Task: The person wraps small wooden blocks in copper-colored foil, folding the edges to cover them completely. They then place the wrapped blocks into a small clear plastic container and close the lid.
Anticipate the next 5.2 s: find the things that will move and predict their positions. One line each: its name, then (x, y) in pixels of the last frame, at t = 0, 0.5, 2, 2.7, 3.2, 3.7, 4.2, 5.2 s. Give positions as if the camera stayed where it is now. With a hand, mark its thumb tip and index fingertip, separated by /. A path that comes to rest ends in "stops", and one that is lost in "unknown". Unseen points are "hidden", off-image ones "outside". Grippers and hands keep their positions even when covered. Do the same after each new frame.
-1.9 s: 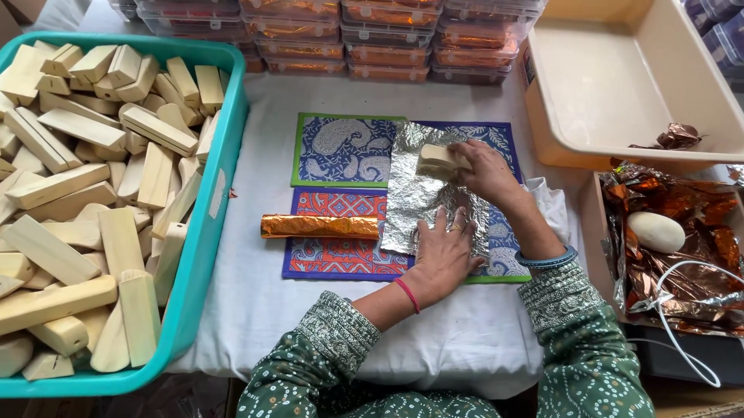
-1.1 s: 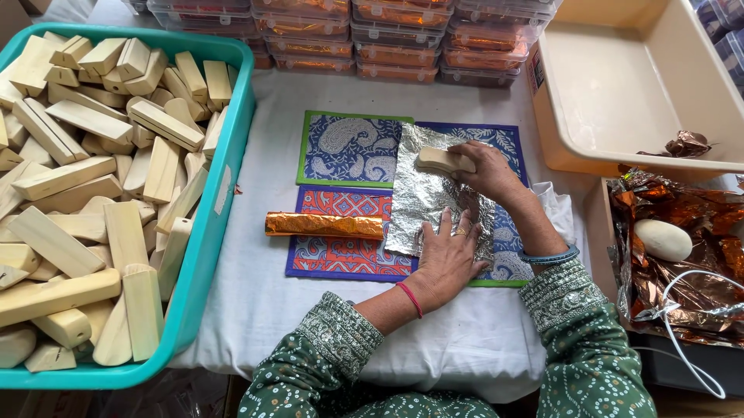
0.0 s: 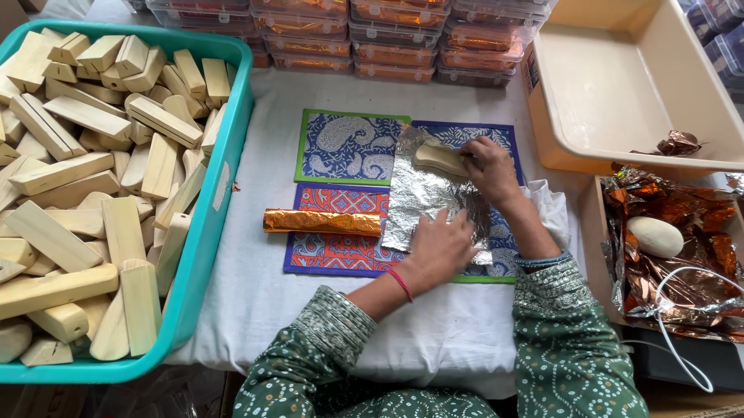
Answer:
small wooden block: (442, 161) (451, 165) (452, 176) (457, 173) (456, 172) (454, 169) (456, 171) hidden
copper and silver foil sheet: (432, 192) (447, 204) (444, 212) (441, 211) (442, 214) (440, 213) (442, 212) (447, 212)
left hand: (480, 250)/(466, 221) (436, 173)/(429, 151) (429, 171)/(427, 171) (434, 167)/(438, 155) (439, 155)/(440, 157) (440, 151)/(441, 155) (440, 156)/(441, 158) (422, 179)/(423, 178)
right hand: (462, 161)/(461, 154) (467, 158)/(466, 154) (467, 173)/(472, 161) (483, 175)/(487, 148) (463, 190)/(474, 170) (459, 185)/(470, 160) (458, 191)/(467, 165) (478, 168)/(487, 168)

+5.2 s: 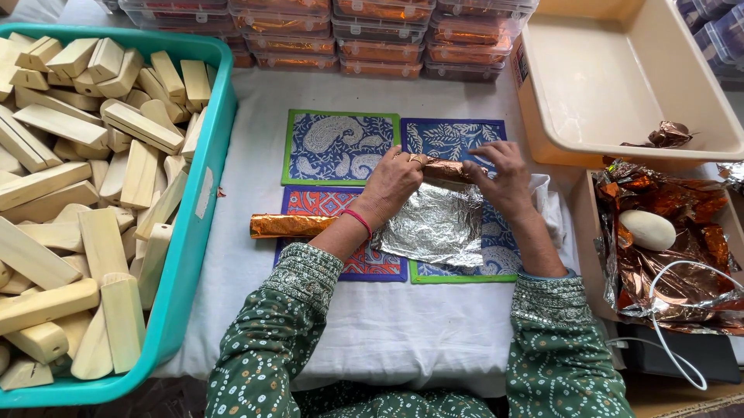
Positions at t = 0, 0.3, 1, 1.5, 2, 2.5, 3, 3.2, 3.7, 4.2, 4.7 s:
left hand: (408, 177)/(409, 176) (420, 168)/(407, 169) (412, 174)/(417, 155) (411, 173)/(418, 146) (370, 157)/(383, 135) (411, 159)/(424, 141) (414, 177)/(422, 132) (387, 169)/(405, 131) (410, 159)/(416, 155) (416, 170)/(416, 169) (413, 187)/(411, 165)
right hand: (464, 163)/(474, 163) (455, 174)/(458, 159) (456, 184)/(458, 159) (452, 176)/(460, 151) (448, 180)/(453, 156) (449, 180)/(455, 154) (449, 185)/(459, 165) stops

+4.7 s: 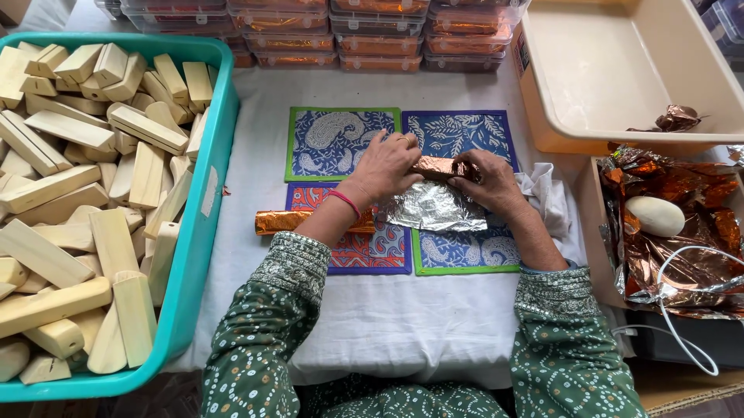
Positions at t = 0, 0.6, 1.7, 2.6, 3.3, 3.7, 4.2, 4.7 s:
copper and silver foil sheet: (436, 190) (435, 188) (436, 181) (432, 182) (429, 181) (440, 187) (429, 188) (420, 196)
left hand: (416, 182)/(413, 160) (401, 172)/(419, 140) (407, 160)/(415, 156) (400, 181)/(410, 157) (396, 175)/(409, 141) (415, 176)/(419, 163) (405, 182)/(413, 169) (392, 197)/(404, 193)
right hand: (452, 182)/(457, 163) (452, 181)/(459, 157) (453, 180)/(454, 157) (443, 191)/(450, 174) (444, 192)/(450, 173) (450, 181)/(456, 163) (440, 201)/(453, 185) (423, 212)/(434, 190)

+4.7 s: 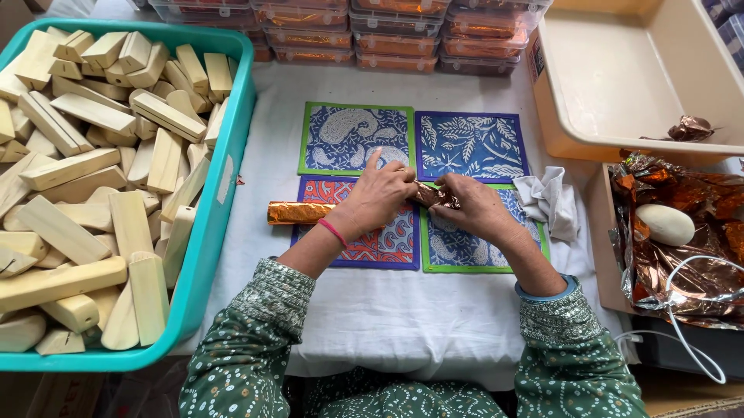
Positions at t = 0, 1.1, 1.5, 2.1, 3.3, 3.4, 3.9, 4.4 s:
copper and silver foil sheet: (429, 195) (394, 196) (390, 190) (388, 189) (356, 181) (356, 182) (363, 186) (356, 184)
left hand: (401, 196)/(413, 192) (382, 179)/(364, 148) (373, 175)/(352, 146) (402, 207)/(403, 175) (333, 190)/(341, 168) (334, 190)/(341, 170) stops
right hand: (430, 211)/(442, 191) (429, 217)/(430, 219) (418, 212)/(416, 174) (420, 218)/(413, 194) (366, 183)/(365, 177) (365, 184)/(364, 178) (380, 195)/(387, 178) (392, 194)/(376, 177)

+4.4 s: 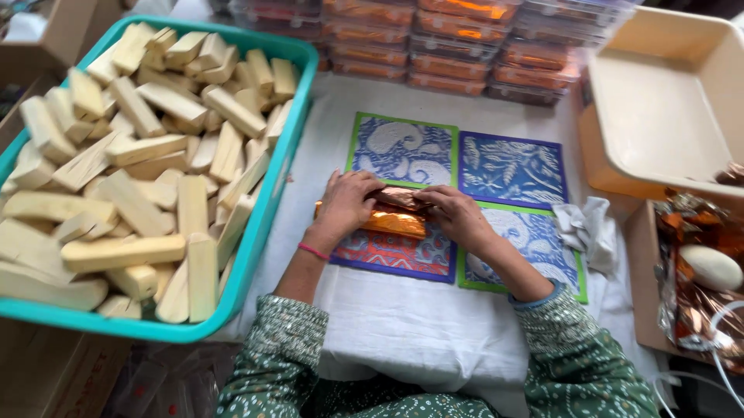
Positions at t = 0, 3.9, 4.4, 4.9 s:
left hand: (373, 201)/(382, 187) (487, 309)/(497, 299) (488, 309)/(496, 300) (492, 314)/(498, 303)

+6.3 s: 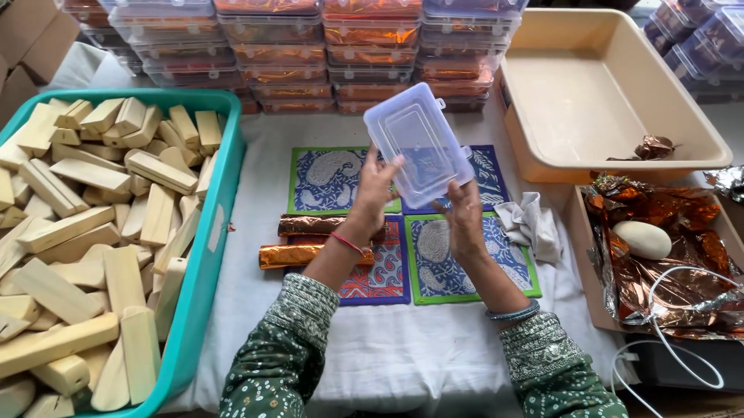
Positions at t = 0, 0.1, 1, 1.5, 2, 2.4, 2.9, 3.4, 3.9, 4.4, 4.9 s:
clear plastic container with lid: (418, 145) (419, 145) (437, 175) (431, 178) (427, 183) (439, 182) (436, 189) (418, 190) (438, 185) (433, 186) (429, 175)
white wiping cloth: (530, 225) (530, 225) (530, 225) (530, 225) (530, 225) (530, 225) (524, 195) (413, 167) (393, 189) (565, 219) (565, 219)
left hand: (402, 159)/(384, 137) (399, 149)/(383, 130) (415, 220)/(409, 156) (404, 217)/(391, 161) (401, 196)/(381, 145) (403, 164)/(401, 147) (399, 182)/(391, 152) (397, 192)/(386, 152) (391, 186)/(384, 151) (402, 186)/(383, 149) (402, 190)/(385, 135)
right hand: (452, 184)/(461, 165) (469, 177)/(468, 164) (473, 173)/(472, 176) (458, 214)/(453, 174) (468, 178)/(467, 160) (489, 156)/(488, 140) (542, 194)/(543, 180) (421, 173)/(421, 154) (401, 195)/(393, 176) (482, 208)/(481, 165) (468, 112)/(468, 125)

